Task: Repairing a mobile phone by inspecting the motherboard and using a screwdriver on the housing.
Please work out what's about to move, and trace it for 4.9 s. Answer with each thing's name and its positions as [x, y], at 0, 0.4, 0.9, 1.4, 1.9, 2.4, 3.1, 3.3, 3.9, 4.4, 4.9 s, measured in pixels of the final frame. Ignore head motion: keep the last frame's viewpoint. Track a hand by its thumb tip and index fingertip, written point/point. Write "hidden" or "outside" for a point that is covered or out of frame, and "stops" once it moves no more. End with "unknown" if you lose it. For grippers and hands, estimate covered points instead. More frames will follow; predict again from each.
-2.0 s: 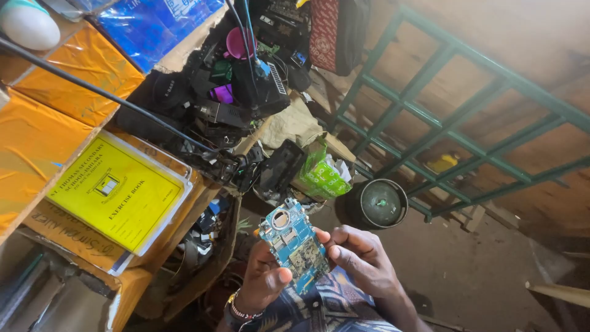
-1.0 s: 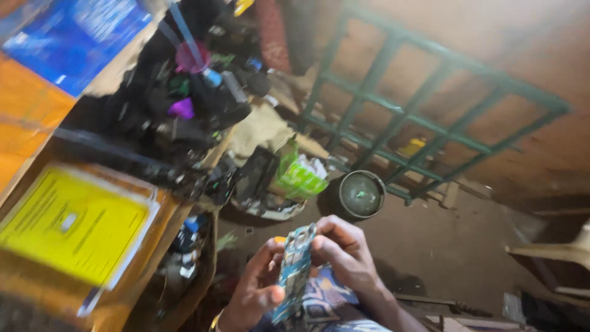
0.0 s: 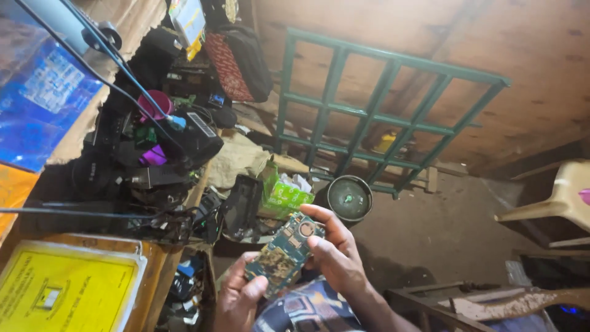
blue phone motherboard: [284, 255] [298, 260] [356, 230] [377, 220] [375, 218] [359, 235] [430, 238] [454, 253] [507, 278] [467, 239] [452, 217]
left hand: [264, 280]/[269, 256] [270, 274]/[279, 256] [325, 242]/[329, 225] [349, 225]/[351, 216] [342, 204]/[342, 209] [350, 208]/[346, 214] [405, 241]/[394, 251] [437, 256]/[428, 268] [497, 271]/[474, 281] [476, 204]/[479, 191] [464, 181]/[466, 182]
right hand: [311, 238]/[302, 208] [333, 237]/[306, 208] [394, 207]/[361, 198] [418, 198]/[389, 186] [405, 215]/[397, 206] [372, 242]/[366, 244] [432, 257]/[426, 257] [468, 275]/[454, 268] [527, 303]/[510, 295] [475, 260]/[466, 257] [462, 232]/[447, 230]

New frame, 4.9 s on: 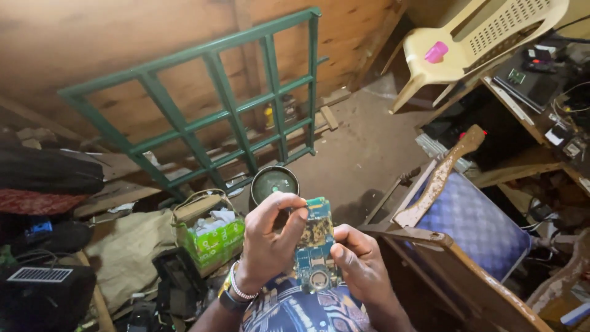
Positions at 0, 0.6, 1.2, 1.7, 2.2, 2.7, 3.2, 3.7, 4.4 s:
blue phone motherboard: [316, 244] [324, 232] [324, 226] [315, 222] [306, 221] [305, 223] [308, 221] [328, 224] [328, 229]
left hand: [301, 208]/[304, 206] [309, 198]/[307, 184] [293, 193]/[332, 179] [283, 191]/[319, 171] [273, 192]/[307, 173] [274, 192]/[312, 182] [280, 188]/[314, 181] [310, 189]/[341, 186] [302, 193]/[339, 193]
right hand: [335, 247]/[326, 244] [327, 235]/[311, 226] [336, 226]/[311, 222] [335, 225]/[314, 218] [330, 232]/[324, 231] [325, 235]/[317, 239] [331, 232]/[324, 232] [338, 239]/[325, 248] [341, 238]/[329, 260]

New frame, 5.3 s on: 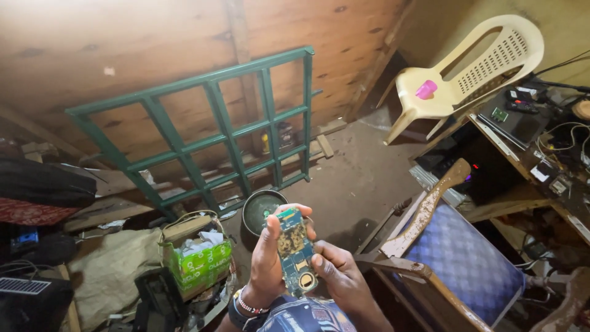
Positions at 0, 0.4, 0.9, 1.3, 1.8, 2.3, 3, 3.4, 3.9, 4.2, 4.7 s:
blue phone motherboard: [294, 250] [287, 249] [290, 251] [287, 248] [294, 250] [299, 254] [301, 246] [311, 243] [322, 234] [328, 234] [316, 235]
left hand: [270, 218]/[308, 215] [251, 217]/[296, 212] [255, 213]/[306, 213] [250, 208]/[302, 207] [260, 205]/[310, 210] [267, 208]/[318, 214] [267, 204]/[311, 207] [282, 206]/[310, 203] [288, 213]/[311, 202] [292, 213]/[299, 219] [292, 214]/[292, 212]
right hand: [312, 255]/[300, 261] [315, 260]/[305, 269] [312, 270]/[302, 274] [321, 270]/[316, 277] [313, 298]/[315, 276] [317, 292]/[315, 286] [326, 279]/[325, 258] [333, 267]/[334, 253] [353, 257]/[350, 246] [346, 253]/[343, 247] [320, 256]/[318, 258]

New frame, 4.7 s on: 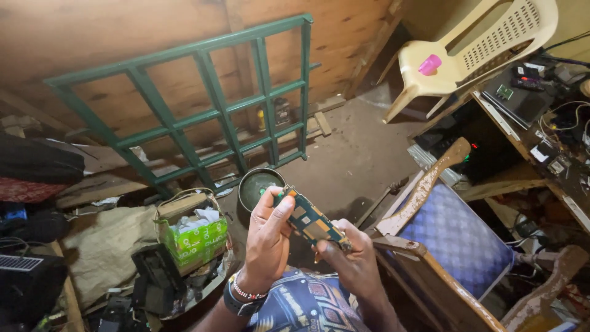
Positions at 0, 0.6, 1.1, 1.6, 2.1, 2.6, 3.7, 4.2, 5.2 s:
blue phone motherboard: [313, 220] [300, 219] [300, 219] [307, 217] [317, 217] [330, 222] [371, 227] [374, 233] [319, 153]
left hand: [288, 198]/[288, 196] [274, 196]/[274, 200] [274, 196]/[275, 198] [280, 195]/[279, 200] [290, 197]/[291, 202] [307, 201]/[308, 210] [353, 211]/[354, 214] [362, 222]/[366, 211] [308, 136]/[317, 140]
right hand: [317, 242]/[315, 243] [305, 241]/[306, 241] [304, 241]/[306, 241] [313, 237]/[311, 235] [328, 235]/[323, 232] [343, 240]/[336, 238] [383, 248]/[373, 243] [399, 245]/[376, 235] [372, 164]/[320, 166]

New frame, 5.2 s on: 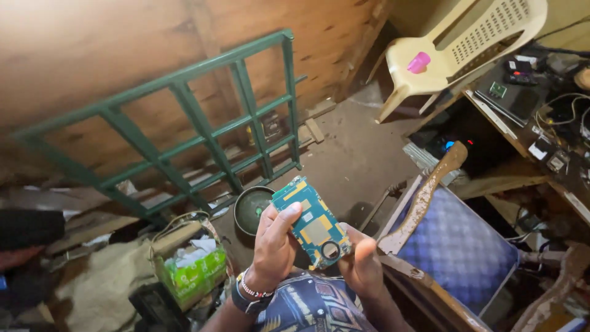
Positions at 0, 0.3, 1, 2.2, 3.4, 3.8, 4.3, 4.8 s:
blue phone motherboard: [312, 223] [300, 208] [377, 134] [486, 80] outside outside outside outside
left hand: [298, 204]/[308, 205] [293, 187]/[303, 198] [363, 107]/[392, 103] [492, 49]/[503, 69] outside outside outside outside
right hand: [372, 243]/[314, 233] [336, 216]/[326, 236] [401, 144]/[384, 170] [519, 91]/[488, 91] outside outside/[570, 5] outside/[582, 1] outside

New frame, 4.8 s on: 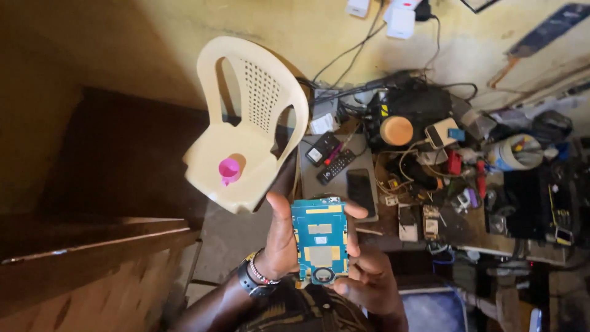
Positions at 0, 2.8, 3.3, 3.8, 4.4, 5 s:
blue phone motherboard: [320, 240] outside outside [417, 318] [441, 301] [453, 312]
left hand: [271, 196]/[365, 215] outside outside outside/[443, 331] [420, 302]/[453, 292] [443, 317]/[443, 308]
right hand: [335, 283]/[325, 261] [439, 327]/[429, 326] outside [421, 304]/[406, 300] [459, 301]/[438, 294] [473, 321]/[470, 322]

